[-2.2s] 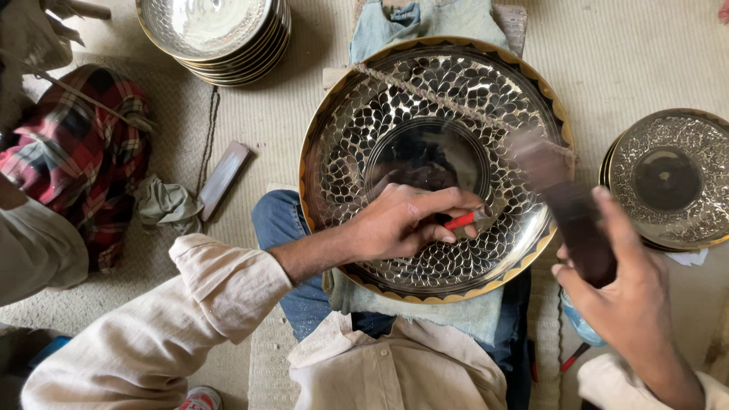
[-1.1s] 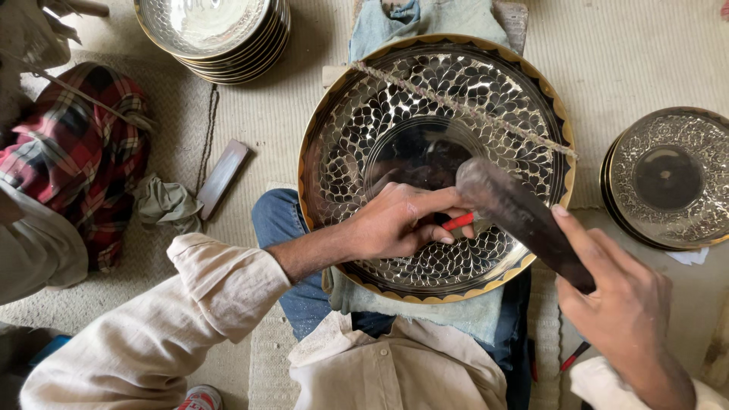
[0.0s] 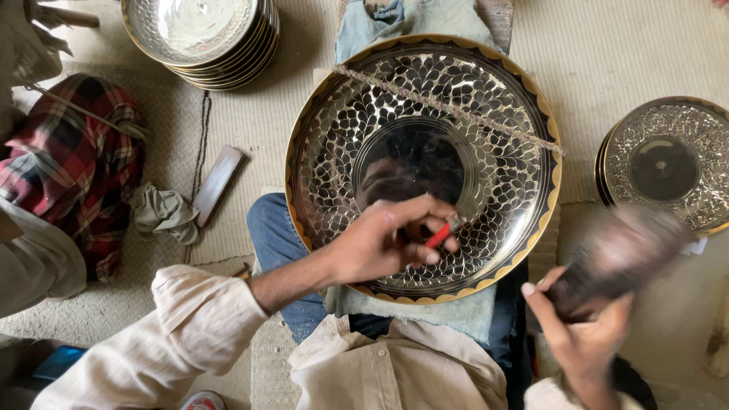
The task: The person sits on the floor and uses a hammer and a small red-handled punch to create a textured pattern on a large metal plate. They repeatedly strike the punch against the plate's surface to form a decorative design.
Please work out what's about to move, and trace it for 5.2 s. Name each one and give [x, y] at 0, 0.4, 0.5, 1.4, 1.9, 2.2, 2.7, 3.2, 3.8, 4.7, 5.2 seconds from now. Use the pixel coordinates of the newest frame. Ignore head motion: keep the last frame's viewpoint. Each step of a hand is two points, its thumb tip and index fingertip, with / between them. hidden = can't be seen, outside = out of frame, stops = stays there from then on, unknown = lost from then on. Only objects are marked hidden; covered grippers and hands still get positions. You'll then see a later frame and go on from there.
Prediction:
dark wooden mallet stick: [612, 265] [613, 277] [642, 319] [580, 281] [529, 280] [569, 269] [588, 271] [517, 281] [581, 265] [603, 265] [579, 258]
small red-handled punch: [440, 236] [438, 258] [438, 255] [452, 265] stops
left hand: [433, 254]/[461, 220] [432, 276]/[460, 242] [431, 276]/[458, 242] [441, 277]/[476, 249] [444, 280]/[480, 250] [441, 280]/[480, 250] [440, 279]/[482, 248] [434, 279]/[481, 253] [432, 279]/[478, 251] stops
right hand: [533, 288]/[562, 272] [543, 313]/[601, 284] [565, 321]/[649, 292] [543, 328]/[593, 280] [544, 333]/[583, 276] [543, 332]/[583, 274] [535, 334]/[569, 275] [540, 333]/[575, 275] [538, 333]/[573, 277] [540, 324]/[573, 268] [536, 321]/[579, 261]

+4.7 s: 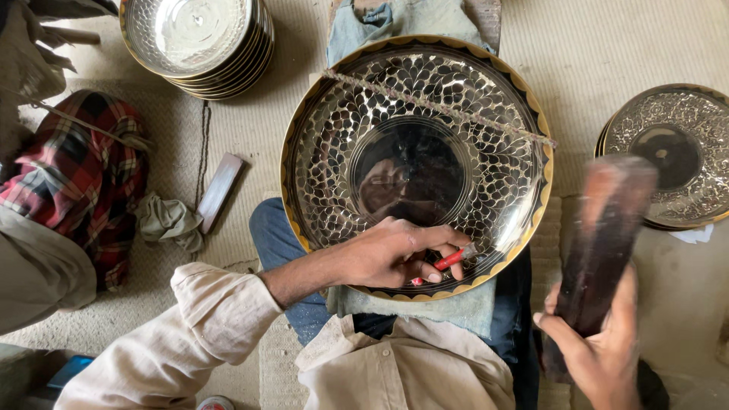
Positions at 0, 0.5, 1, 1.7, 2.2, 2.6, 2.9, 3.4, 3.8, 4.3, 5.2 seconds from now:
dark wooden mallet stick: [599, 256] [574, 250] [572, 247] [540, 266] [579, 260] [629, 255] [655, 294] [527, 243] [506, 249] [526, 241] [533, 241]
small red-handled punch: [448, 262] [447, 262] [446, 263] [447, 262] [447, 250] [445, 247] [449, 248] [448, 250] [447, 252] stops
left hand: [429, 274]/[469, 246] [425, 272]/[469, 244] [417, 272]/[467, 245] [420, 272]/[468, 246] [441, 272]/[467, 231] [444, 269]/[464, 227] [448, 272]/[465, 228] [447, 273]/[466, 230] [440, 269]/[467, 230] [438, 269]/[467, 234] [431, 271]/[467, 237]
right hand: [538, 318]/[568, 260] [534, 315]/[573, 253] [534, 312]/[574, 249] [535, 315]/[565, 256] [504, 295]/[551, 266] [546, 303]/[592, 270] [580, 301]/[672, 264] [542, 305]/[573, 237] [542, 309]/[568, 244] [539, 305]/[576, 236] [538, 307]/[575, 237]

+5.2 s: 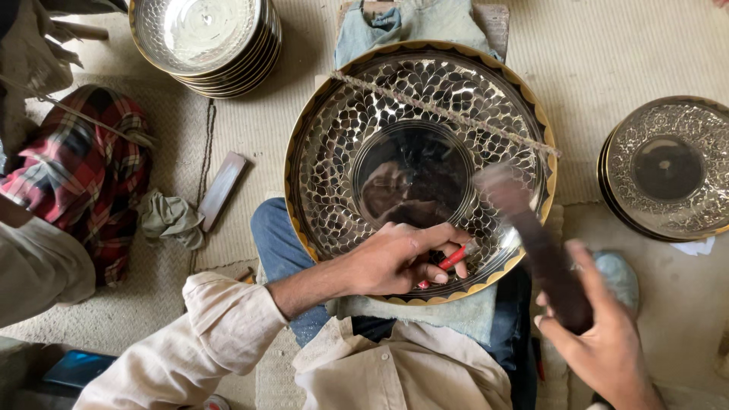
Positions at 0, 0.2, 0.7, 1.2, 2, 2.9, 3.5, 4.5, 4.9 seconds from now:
dark wooden mallet stick: [536, 247] [519, 251] [556, 237] [558, 239] [505, 248] [527, 243] [589, 242] [578, 217] [540, 233]
right hand: [540, 313]/[579, 244] [539, 312]/[567, 249] [544, 310]/[580, 243] [542, 304]/[596, 244] [543, 304]/[577, 234] [545, 305]/[580, 242] [544, 294]/[595, 243] [553, 298]/[573, 226] [548, 298]/[579, 222]

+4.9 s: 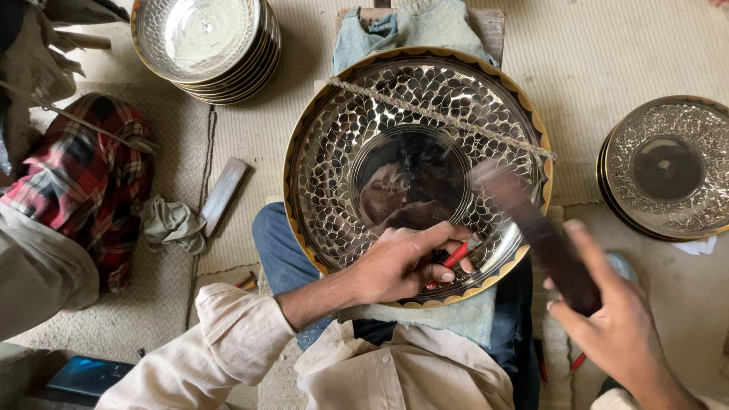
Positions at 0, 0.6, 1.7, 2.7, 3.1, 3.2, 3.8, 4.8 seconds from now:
dark wooden mallet stick: [539, 237] [541, 244] [639, 281] [572, 237] [548, 239] [530, 245] [558, 241] [524, 275]
right hand: [548, 302]/[577, 226] [548, 303]/[568, 241] [552, 309]/[595, 296] [538, 299]/[569, 247] [537, 296]/[572, 237] [537, 296]/[570, 238] [538, 300]/[571, 238] [541, 315]/[569, 268]

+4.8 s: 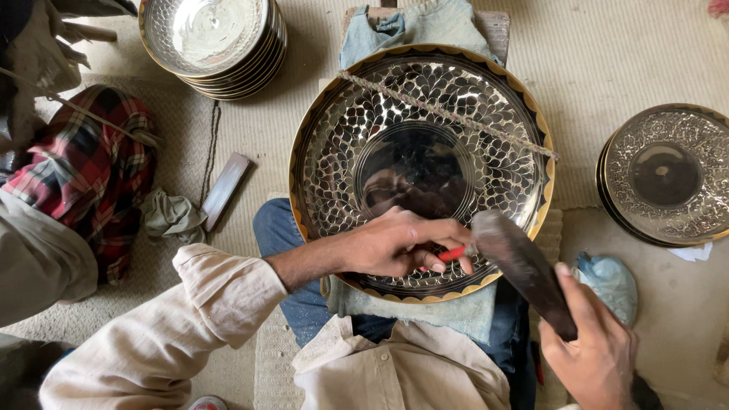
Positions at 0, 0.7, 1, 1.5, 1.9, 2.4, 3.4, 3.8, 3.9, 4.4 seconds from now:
dark wooden mallet stick: [525, 273] [548, 258] [541, 254] [564, 249] [538, 265] [569, 264] [532, 262] [543, 270] [532, 265] [581, 279]
left hand: [440, 263]/[476, 242] [445, 268]/[477, 244] [442, 266]/[477, 245] [440, 266]/[480, 241] [441, 270]/[479, 244] [435, 266]/[479, 242] [439, 269]/[480, 243] [446, 266]/[479, 245] [450, 251]/[478, 231] [446, 267]/[483, 237]
right hand: [543, 313]/[571, 266] [533, 304]/[570, 257] [532, 300]/[568, 248] [536, 304]/[568, 252] [540, 312]/[580, 255] [544, 307]/[588, 260] [544, 309]/[577, 262] [539, 309]/[578, 268] [534, 313]/[569, 269] [518, 310]/[576, 284]

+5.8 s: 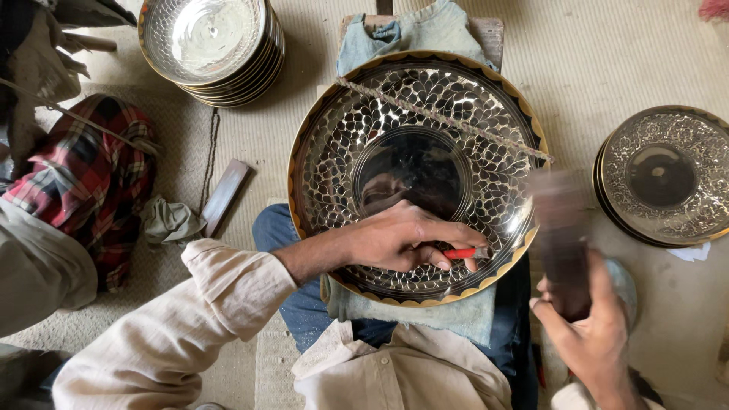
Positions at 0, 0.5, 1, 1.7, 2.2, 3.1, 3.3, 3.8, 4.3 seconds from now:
dark wooden mallet stick: [562, 245] [631, 238] [574, 280] [655, 299] [513, 235] [663, 176] [519, 209] [563, 184] [509, 210]
small red-handled punch: [460, 254] [460, 254] [453, 235] [454, 236] [455, 235] [457, 218] stops
left hand: [445, 266]/[489, 239] [447, 267]/[489, 240] [449, 253]/[472, 218] [451, 255]/[470, 220] [449, 246]/[476, 214] [455, 237]/[467, 198] stops
right hand: [537, 294]/[569, 252] [545, 293]/[575, 262] [507, 296]/[532, 287] [569, 291]/[637, 279] [552, 284]/[571, 224] [571, 249]/[652, 185] [561, 257]/[579, 189] [562, 259]/[580, 183] [562, 259]/[560, 187]

